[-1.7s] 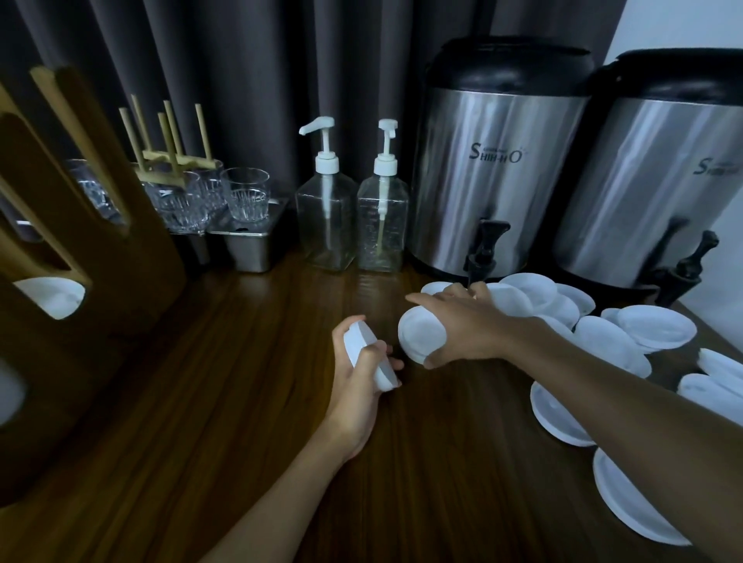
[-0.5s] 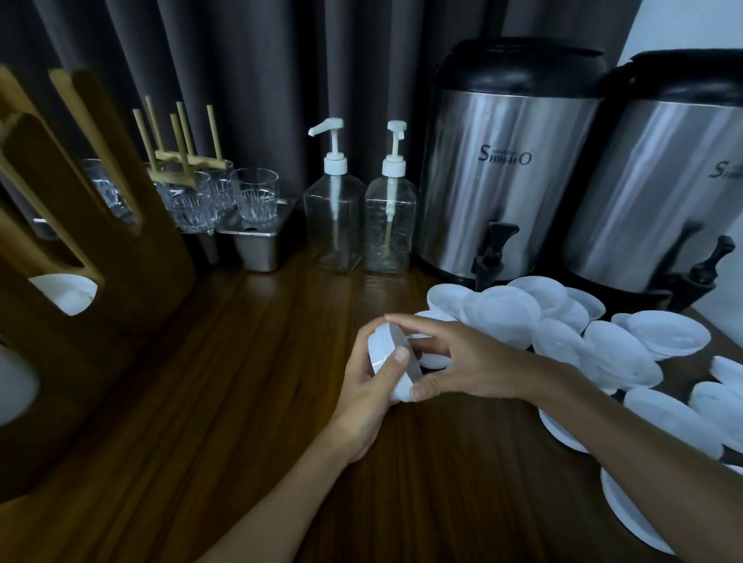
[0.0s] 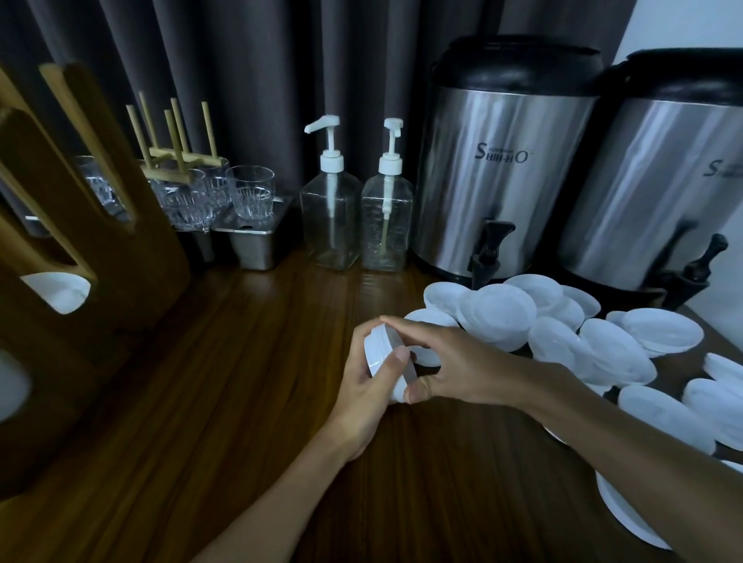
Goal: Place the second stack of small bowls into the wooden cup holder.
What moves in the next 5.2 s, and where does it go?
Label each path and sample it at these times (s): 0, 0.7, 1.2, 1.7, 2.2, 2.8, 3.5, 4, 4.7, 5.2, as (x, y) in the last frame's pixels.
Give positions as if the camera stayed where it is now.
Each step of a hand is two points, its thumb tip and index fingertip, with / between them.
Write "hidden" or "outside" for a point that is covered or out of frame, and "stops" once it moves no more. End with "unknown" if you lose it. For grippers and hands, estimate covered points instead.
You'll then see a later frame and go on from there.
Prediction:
stack of small white bowls: (389, 361) (380, 353) (378, 351) (371, 344) (374, 348) (381, 361) (362, 357) (378, 365) (442, 371) (477, 376)
small white bowl: (428, 326) (423, 333) (427, 331) (416, 329) (392, 340) hidden hidden hidden hidden hidden
small white bowl: hidden hidden (425, 364) (425, 364) (425, 364) (425, 364) (415, 333) (397, 356) hidden hidden
left hand: (412, 347)/(402, 320) (411, 352)/(385, 312) (409, 342)/(380, 312) (403, 341)/(374, 304) (403, 342)/(385, 294) (409, 358)/(395, 321) (393, 359)/(370, 315) (402, 357)/(388, 323) (467, 362)/(458, 327) (507, 372)/(490, 329)
right hand: (391, 390)/(376, 318) (418, 359)/(406, 295) (419, 365)/(411, 283) (406, 363)/(398, 288) (389, 379)/(369, 304) (389, 398)/(375, 320) (401, 360)/(403, 291) (395, 394)/(384, 320) (456, 399)/(451, 319) (495, 395)/(483, 319)

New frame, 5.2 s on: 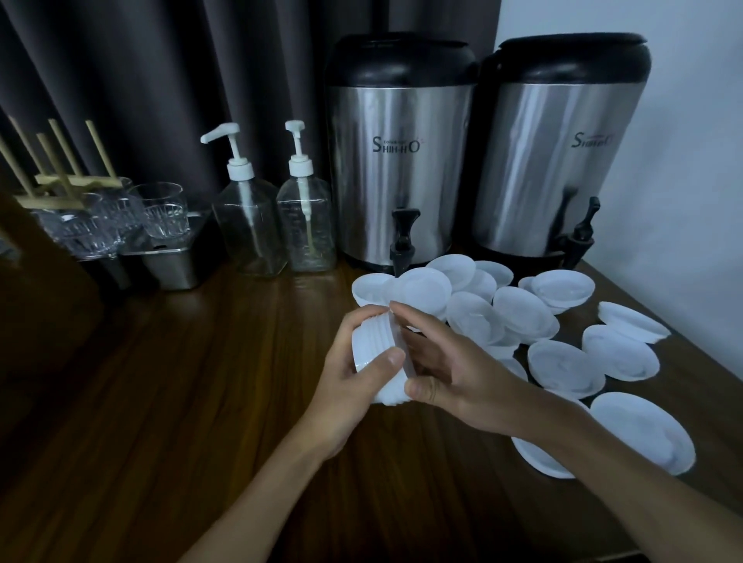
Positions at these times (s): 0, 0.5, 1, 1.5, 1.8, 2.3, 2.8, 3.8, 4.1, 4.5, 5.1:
stack of small white bowls: (381, 358) (416, 369) (469, 403) (460, 416) (459, 420) (459, 421) (442, 402) (375, 331) (331, 310) (231, 293) (109, 299)
small white bowl: (546, 452) (546, 452) (546, 452) (552, 426) (549, 432) (505, 397) (464, 391) hidden hidden hidden hidden
left hand: (403, 349)/(392, 311) (440, 351)/(429, 322) (510, 413)/(477, 353) (506, 431)/(466, 364) (505, 434)/(463, 365) (503, 436)/(469, 370) (481, 414)/(449, 345) (404, 315)/(377, 279) (318, 274)/(333, 279) (201, 238)/(225, 245) (80, 268)/(84, 229)
right hand: (391, 372)/(386, 303) (433, 398)/(418, 317) (490, 437)/(476, 347) (554, 472)/(531, 364) (543, 472)/(525, 374) (509, 438)/(513, 345) (467, 424)/(464, 335) (414, 326)/(376, 286) (332, 374)/(333, 304) (251, 327)/(235, 276) (115, 316)/(130, 302)

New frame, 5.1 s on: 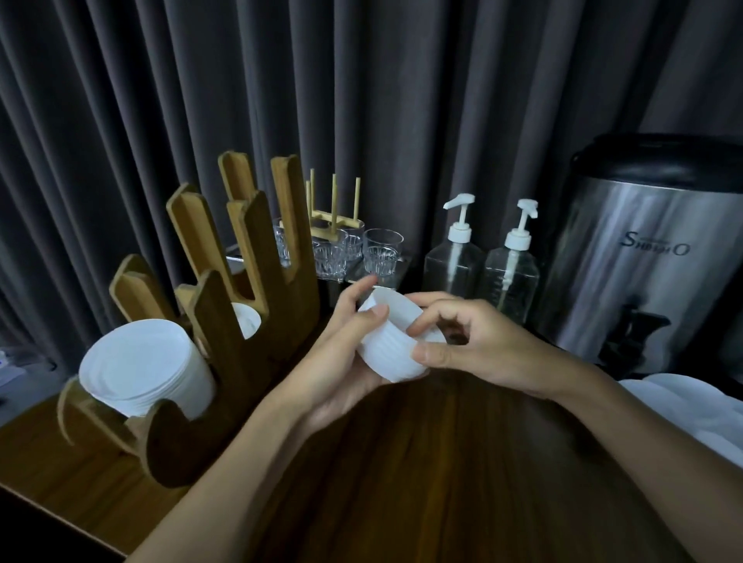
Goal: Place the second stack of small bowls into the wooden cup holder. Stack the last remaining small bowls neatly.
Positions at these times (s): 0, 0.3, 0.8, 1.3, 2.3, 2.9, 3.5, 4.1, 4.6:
stack of small white bowls: (397, 335) (401, 339) (440, 362) (447, 372) (283, 302) (191, 243) (197, 267) (200, 299) (185, 304)
left hand: (396, 308)/(387, 273) (427, 332)/(411, 294) (477, 367)/(449, 308) (485, 368)/(456, 316) (242, 249)/(261, 241) (141, 207)/(171, 205) (181, 291)/(193, 248) (183, 304)/(190, 258) (175, 304)/(181, 265)
right hand: (406, 354)/(402, 340) (428, 365)/(409, 339) (480, 397)/(437, 337) (485, 407)/(445, 333) (309, 341)/(299, 298) (238, 267)/(220, 238) (237, 272)/(233, 273) (254, 330)/(236, 322) (227, 334)/(211, 326)

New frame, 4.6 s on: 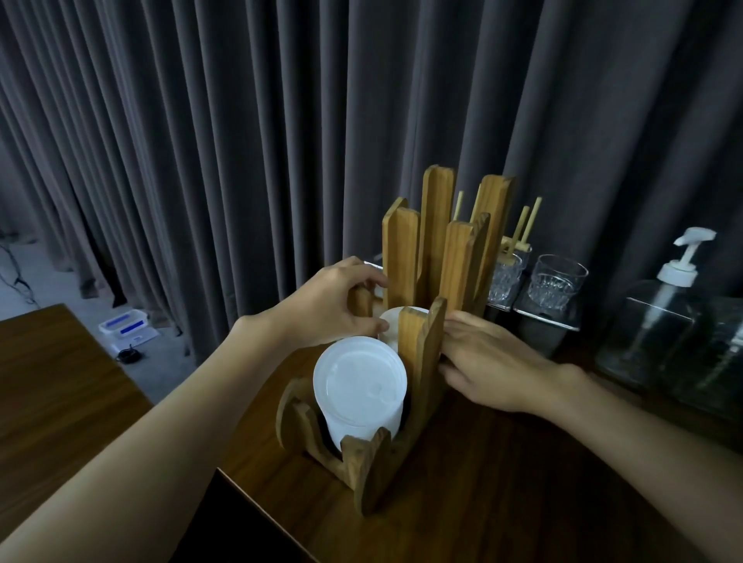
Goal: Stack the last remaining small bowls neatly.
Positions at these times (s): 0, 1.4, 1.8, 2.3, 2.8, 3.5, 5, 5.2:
stack of small white bowls: (395, 324) (440, 341) (440, 341) hidden hidden hidden hidden hidden
left hand: (387, 323)/(391, 282) (425, 298)/(426, 273) outside outside outside unknown
right hand: (432, 362)/(410, 348) (474, 382)/(450, 304) outside/(713, 457) unknown

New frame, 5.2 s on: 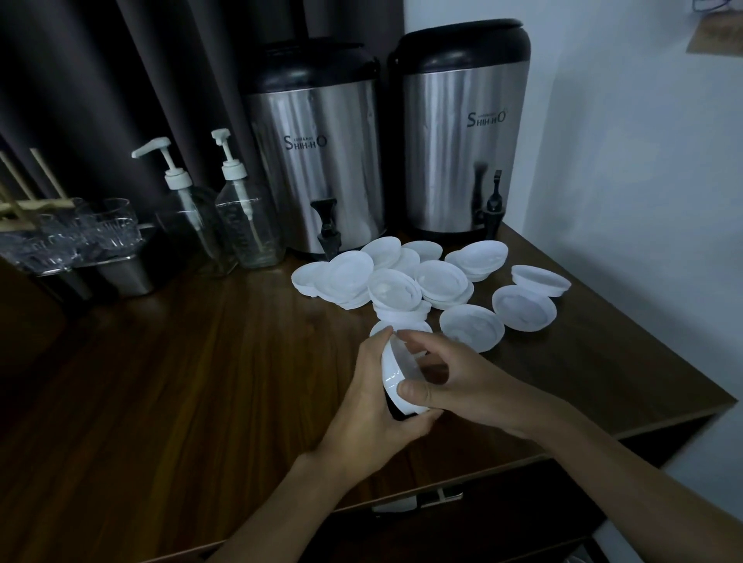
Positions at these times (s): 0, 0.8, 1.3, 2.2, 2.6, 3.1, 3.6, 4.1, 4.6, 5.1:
small white bowl, base of a stack: (399, 378) (335, 356) (336, 358) (337, 366) (335, 362) (334, 361) (352, 355) (355, 359) (355, 360) (352, 365)
small white bowl: (401, 329) (395, 348) (391, 347) (345, 356) (341, 353) (341, 355) hidden hidden hidden hidden
small white bowl: (471, 327) (471, 327) (471, 327) (471, 327) (471, 327) (471, 327) (471, 327) (462, 323) (435, 321) (357, 349)
left hand: (442, 403)/(408, 322) (369, 385)/(322, 322) (372, 388)/(324, 321) (371, 396)/(334, 325) (371, 391)/(333, 319) (375, 393)/(330, 316) (385, 386)/(349, 314) (386, 392)/(351, 318) (387, 393)/(351, 318) (384, 394)/(357, 318)
right hand: (394, 384)/(390, 329) (378, 356)/(392, 328) (381, 367)/(402, 358) (337, 363)/(344, 324) (345, 371)/(342, 329) (336, 363)/(332, 328) (397, 330)/(409, 292) (442, 343)/(453, 290) (412, 333)/(433, 281) (356, 366)/(356, 308)

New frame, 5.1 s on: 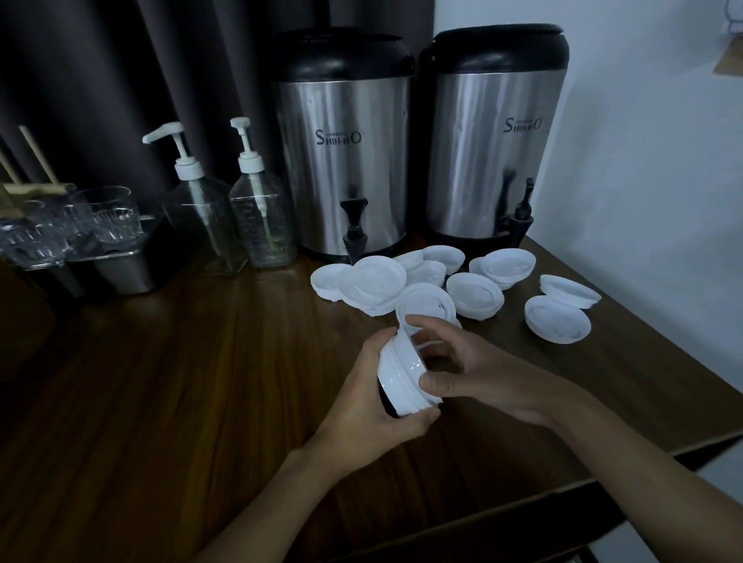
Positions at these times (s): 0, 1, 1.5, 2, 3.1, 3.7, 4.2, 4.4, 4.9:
small white bowl, base of a stack: (402, 381) (395, 372) (380, 356) stops
small white bowl: (425, 305) (425, 305) (423, 306) (424, 294) (384, 344) hidden hidden hidden hidden
small white bowl: (434, 338) (434, 338) (434, 338) (434, 338) hidden (424, 330) (427, 329) (420, 327) (394, 341)
left hand: (434, 411)/(405, 330) (428, 401)/(398, 329) (416, 381)/(372, 319) (413, 378)/(368, 319) (413, 378)/(376, 323) (416, 379)/(372, 313) stops
right hand: (414, 384)/(401, 318) (392, 375)/(385, 337) (397, 325)/(419, 276) (400, 312)/(420, 267) (381, 360)/(373, 324) (408, 337)/(413, 295) (413, 346)/(422, 298) (416, 336)/(412, 292) (398, 360)/(389, 310)

